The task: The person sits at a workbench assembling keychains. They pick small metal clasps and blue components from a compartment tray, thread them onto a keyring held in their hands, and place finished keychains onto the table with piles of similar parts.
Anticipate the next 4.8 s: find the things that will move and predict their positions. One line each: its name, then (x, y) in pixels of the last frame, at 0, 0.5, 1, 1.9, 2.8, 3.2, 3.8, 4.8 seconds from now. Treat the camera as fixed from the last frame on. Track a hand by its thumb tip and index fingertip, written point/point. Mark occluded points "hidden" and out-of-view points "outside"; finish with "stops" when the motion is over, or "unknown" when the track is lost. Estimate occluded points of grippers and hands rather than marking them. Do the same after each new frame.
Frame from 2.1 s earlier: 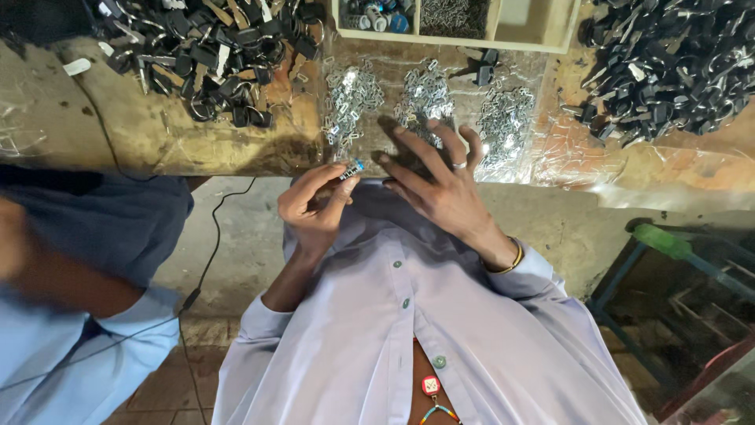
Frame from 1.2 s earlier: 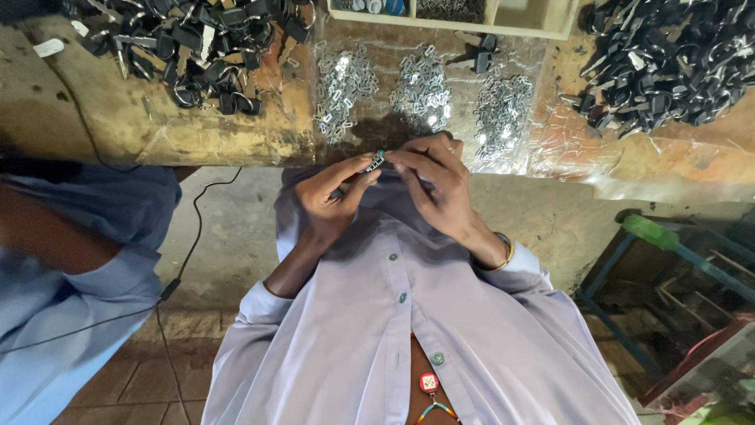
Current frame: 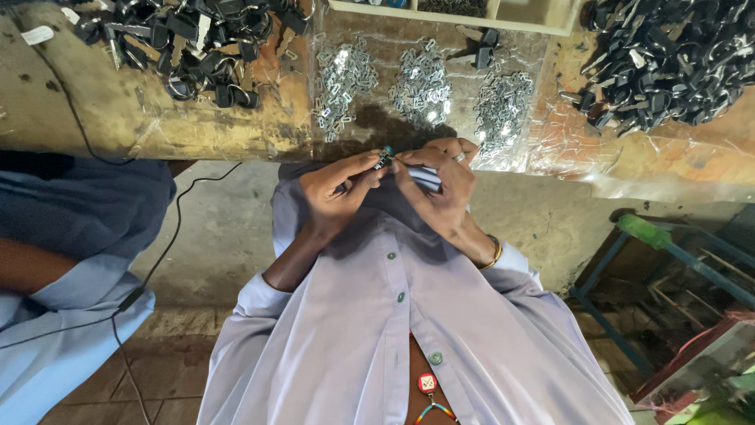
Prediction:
left hand: (378, 172)/(373, 154) (366, 172)/(363, 156) (367, 171)/(359, 155) (373, 169)/(374, 152) (379, 171)/(375, 153) (376, 168)/(374, 153) (367, 170)/(367, 158) (359, 166)/(358, 151)
right hand: (397, 164)/(411, 158) (398, 156)/(400, 135) (383, 180)/(403, 133) (402, 163)/(405, 147) (438, 178)/(455, 153) (417, 171)/(420, 165) (397, 171)/(402, 151) (380, 166)/(387, 155)

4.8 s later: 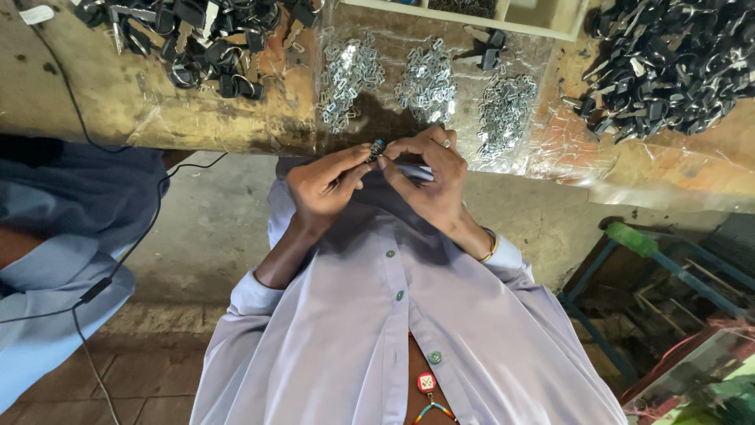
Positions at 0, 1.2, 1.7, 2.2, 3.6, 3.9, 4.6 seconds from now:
metal lock cylinder with blue cap: (376, 150) (370, 152) (392, 168) (389, 158) hidden hidden hidden
pair of black-headed keys: (490, 51) (490, 51) (490, 51) (545, 115) hidden hidden hidden
left hand: (363, 162)/(363, 148) (362, 165)/(359, 150) (384, 178)/(390, 167) (392, 161)/(387, 142) (395, 172)/(379, 153) (392, 168)/(380, 151) outside
right hand: (385, 163)/(392, 152) (385, 167)/(384, 159) (392, 184)/(404, 160) (527, 120)/(544, 106) unknown

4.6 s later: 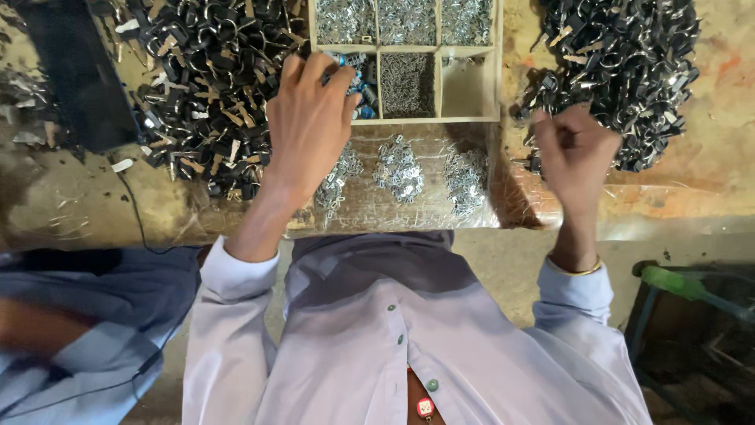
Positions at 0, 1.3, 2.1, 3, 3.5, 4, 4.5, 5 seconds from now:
left hand: (355, 96)/(346, 78) (388, 82)/(387, 59) (390, 84)/(385, 62) (389, 83)/(384, 65) (391, 86)/(385, 70) (391, 88)/(385, 74) (387, 83)/(387, 66) (387, 86)/(383, 71)
right hand: (537, 116)/(543, 129) (419, 82)/(422, 75) (403, 64)/(398, 56) (402, 70)/(395, 63) (397, 81)/(392, 71) (396, 84)/(391, 73) (418, 57)/(417, 51) (399, 73)/(394, 69)

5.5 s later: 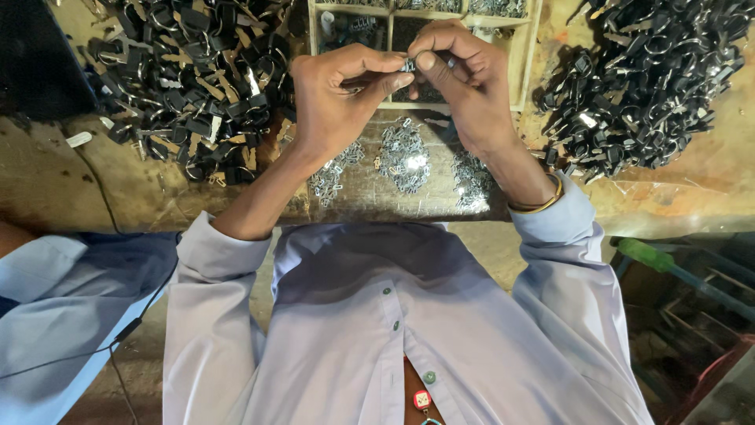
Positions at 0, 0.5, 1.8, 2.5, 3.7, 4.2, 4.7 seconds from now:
metal lock cylinder with blue cap: (407, 65) (414, 60) (406, 68) (412, 66) (349, 142) (324, 218) (379, 223)
left hand: (403, 76)/(399, 59) (402, 73)/(398, 58) (403, 76)/(401, 59) (403, 77)/(398, 60) (338, 154)/(324, 143) (319, 226)/(310, 213) (370, 233)/(367, 220)
right hand: (419, 62)/(413, 55) (431, 54)/(430, 39) (421, 66)/(420, 53) (427, 60)/(419, 51) (392, 201)/(398, 185) (366, 242)/(367, 212) (411, 223)/(409, 220)

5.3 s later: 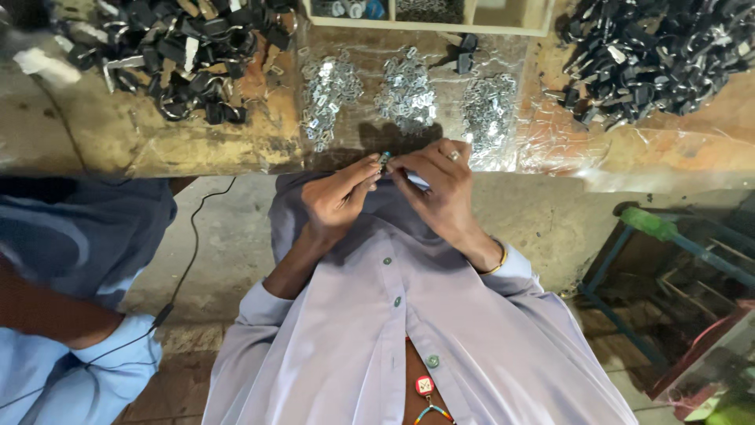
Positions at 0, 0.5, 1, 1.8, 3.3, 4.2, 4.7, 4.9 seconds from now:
right hand: (395, 172)/(397, 161) (445, 131)/(459, 107) (435, 181)/(438, 170) (394, 170)/(408, 159) (435, 184)/(442, 166) (394, 175)/(399, 161) (398, 179)/(414, 150) (408, 181)/(411, 168)

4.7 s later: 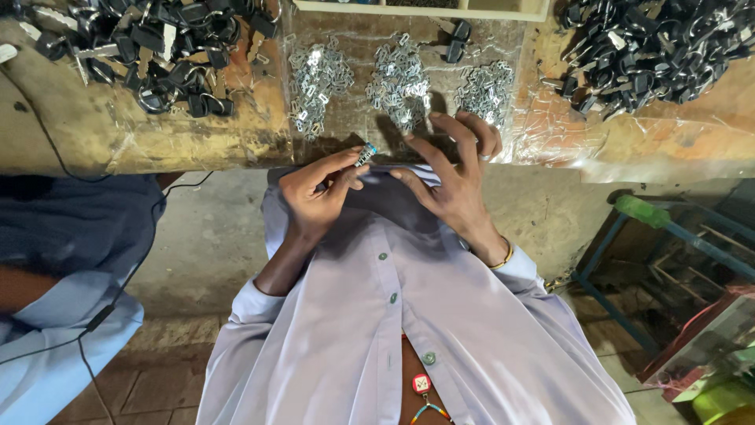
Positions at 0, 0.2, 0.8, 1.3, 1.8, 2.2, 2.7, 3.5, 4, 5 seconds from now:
metal lock cylinder with blue cap: (366, 155) (370, 157) (376, 158) (385, 164) (370, 157) (371, 155) (372, 156) (323, 159) (357, 157) (381, 159)
pair of black-headed keys: (455, 42) (455, 42) (455, 42) (455, 42) (455, 42) (455, 42) (455, 42) (455, 42) (455, 42) (507, 129)
left hand: (355, 167)/(354, 152) (356, 168)/(355, 155) (364, 168)/(364, 154) (370, 173)/(373, 162) (360, 168)/(358, 155) (360, 167)/(358, 153) (353, 170)/(357, 159) (317, 169)/(309, 158) (348, 172)/(344, 156) (374, 160)/(374, 147)
right hand: (391, 172)/(407, 143) (401, 175)/(404, 161) (388, 168)/(395, 160) (434, 150)/(448, 130) (425, 183)/(420, 175) (390, 167)/(394, 161) (377, 176)/(378, 165) (369, 176)/(361, 165) (369, 170)/(369, 160) (489, 117)/(509, 102)

